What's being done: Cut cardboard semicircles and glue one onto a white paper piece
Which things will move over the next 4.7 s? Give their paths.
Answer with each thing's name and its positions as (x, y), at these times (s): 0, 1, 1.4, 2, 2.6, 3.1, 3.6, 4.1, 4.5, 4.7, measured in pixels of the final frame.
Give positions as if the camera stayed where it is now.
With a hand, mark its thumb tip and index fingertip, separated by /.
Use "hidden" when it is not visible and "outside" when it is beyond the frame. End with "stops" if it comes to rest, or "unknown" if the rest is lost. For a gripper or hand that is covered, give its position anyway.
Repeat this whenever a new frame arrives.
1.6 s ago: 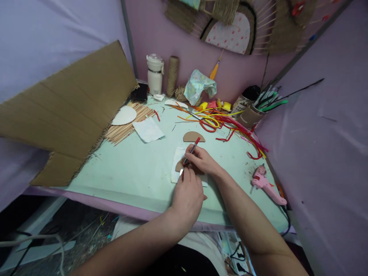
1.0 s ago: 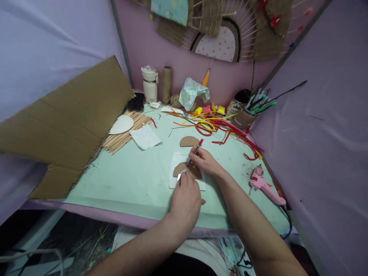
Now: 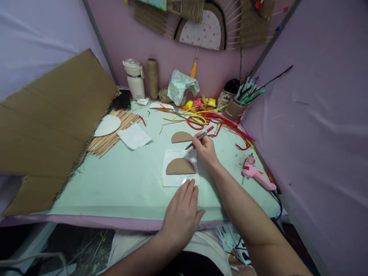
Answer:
red pen: (200, 138) (225, 194) (192, 193) (190, 191) (188, 188) (190, 189) (199, 192) (192, 190) stops
clear plastic protractor: (186, 182) (188, 180) (183, 176) (179, 185) (179, 182) stops
left hand: (202, 206)/(197, 187) (182, 183)/(181, 166) (177, 179)/(181, 170) (172, 175)/(182, 169) (179, 173)/(182, 165) (179, 173)/(181, 166) (179, 173)/(182, 166) (179, 173)/(181, 166) (176, 170)/(181, 166) (177, 169)/(181, 167)
right hand: (192, 137)/(194, 140) (206, 186)/(205, 184) (189, 191)/(181, 192) (178, 195)/(178, 185) (181, 192)/(178, 181) (181, 193)/(180, 183) (186, 193)/(188, 187) (181, 192)/(184, 186) stops

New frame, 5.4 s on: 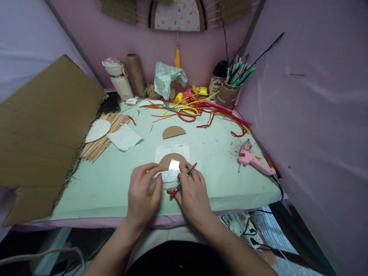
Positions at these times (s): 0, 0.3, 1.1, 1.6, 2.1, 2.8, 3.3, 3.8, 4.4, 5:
red pen: (183, 182) (186, 178) (192, 187) stops
clear plastic protractor: (171, 175) (175, 172) (180, 172) stops
left hand: (160, 175)/(165, 168) (174, 180)/(180, 173) (176, 178)/(181, 167) stops
right hand: (174, 186)/(175, 176) (178, 186)/(174, 174) (182, 185)/(182, 173) (183, 185)/(181, 173) (183, 185)/(182, 173) (185, 185)/(182, 172) (189, 189)/(182, 173) stops

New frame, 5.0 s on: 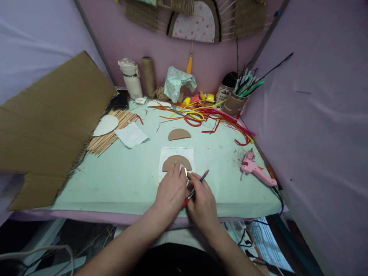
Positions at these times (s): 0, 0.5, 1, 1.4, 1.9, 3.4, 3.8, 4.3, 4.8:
red pen: (197, 189) (209, 158) (193, 156) (192, 156) (192, 154) (212, 170) (213, 171) (191, 151) (208, 147)
clear plastic protractor: (184, 172) (183, 172) (183, 172) (182, 172) (182, 171) (180, 191) (184, 198) (169, 177) (169, 177)
left hand: (180, 179)/(184, 169) (178, 178)/(184, 169) (178, 178)/(184, 167) (178, 178)/(184, 167) (178, 178)/(184, 168) (184, 199)/(187, 185) (187, 204)/(191, 190) (173, 183)/(174, 170) (173, 182)/(174, 169)
right hand: (191, 190)/(186, 175) (199, 155)/(192, 158) (186, 153)/(185, 158) (186, 153)/(184, 157) (185, 151)/(184, 156) (205, 164)/(200, 167) (204, 164)/(202, 162) (180, 159)/(182, 153) (200, 148)/(201, 147)

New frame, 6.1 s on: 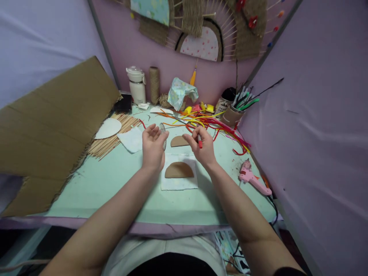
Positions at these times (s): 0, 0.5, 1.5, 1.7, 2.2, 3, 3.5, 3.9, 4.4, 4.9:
red pen: (200, 140) (184, 146) (218, 139) (218, 140) (213, 143) (230, 165) stops
clear plastic protractor: (162, 136) (167, 137) hidden hidden hidden (200, 144) (206, 145) stops
brown cardboard semicircle: (179, 170) (179, 170) (179, 170) (179, 170) (179, 170) (179, 170) (184, 168) (183, 168) (169, 140) (181, 157)
pink hot glue gun: (252, 179) (252, 179) (252, 179) (252, 179) (252, 179) (252, 179) (251, 176) (248, 176) (263, 163) (232, 177)
left hand: (167, 133)/(155, 127) (174, 137)/(161, 131) (180, 152)/(177, 147) (177, 155)/(174, 148) (175, 156)/(170, 147) (174, 155)/(172, 149) (184, 175)/(185, 162) (182, 175)/(186, 163) (165, 136)/(180, 133) (179, 157)/(189, 148)
right hand: (183, 136)/(195, 140) (169, 152)/(181, 147) (209, 138)/(211, 135) (212, 141)/(211, 137) (213, 141)/(212, 130) (198, 151)/(199, 150) (250, 182)/(254, 177) (248, 179)/(250, 175) (261, 169)/(245, 163) (234, 188)/(209, 181)

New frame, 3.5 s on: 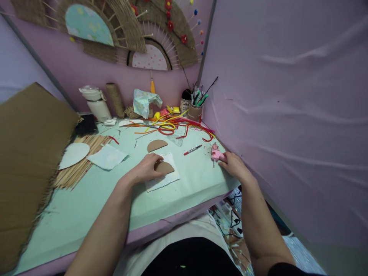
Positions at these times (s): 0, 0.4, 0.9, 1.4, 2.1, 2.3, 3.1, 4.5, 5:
brown cardboard semicircle: (164, 168) (164, 168) (141, 146) (156, 157) (160, 162) (160, 162) (158, 157) (153, 152) (152, 151)
pink hot glue gun: (220, 156) (218, 156) (216, 142) (191, 157) (185, 159) (186, 158) (190, 155) (188, 158) (187, 160)
left hand: (165, 173)/(164, 163) (163, 175)/(165, 163) (136, 144)/(151, 138) (152, 157)/(161, 148) (156, 164)/(164, 152) (155, 163)/(164, 151) (154, 160)/(160, 148) (150, 153)/(158, 144) (149, 150)/(156, 142)
right hand: (220, 161)/(222, 156) (218, 159)/(220, 155) (214, 145)/(207, 145) (192, 163)/(179, 166) (187, 165)/(180, 173) (188, 164)/(181, 173) (190, 161)/(186, 169) (189, 162)/(181, 164) (189, 163)/(182, 168)

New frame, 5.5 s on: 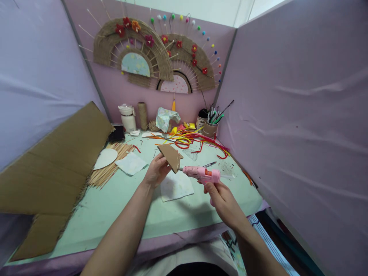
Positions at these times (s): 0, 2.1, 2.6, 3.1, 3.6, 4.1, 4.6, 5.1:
brown cardboard semicircle: (171, 157) (173, 158) (179, 171) (180, 178) (181, 179) (177, 178) stops
pink hot glue gun: (204, 176) hidden (230, 175) (232, 179) stops
left hand: (168, 157)/(173, 150) (172, 159)/(175, 152) (180, 177)/(181, 164) (180, 184)/(180, 168) (181, 185)/(181, 169) (168, 183)/(166, 171) (169, 186)/(168, 178) (168, 186)/(168, 178)

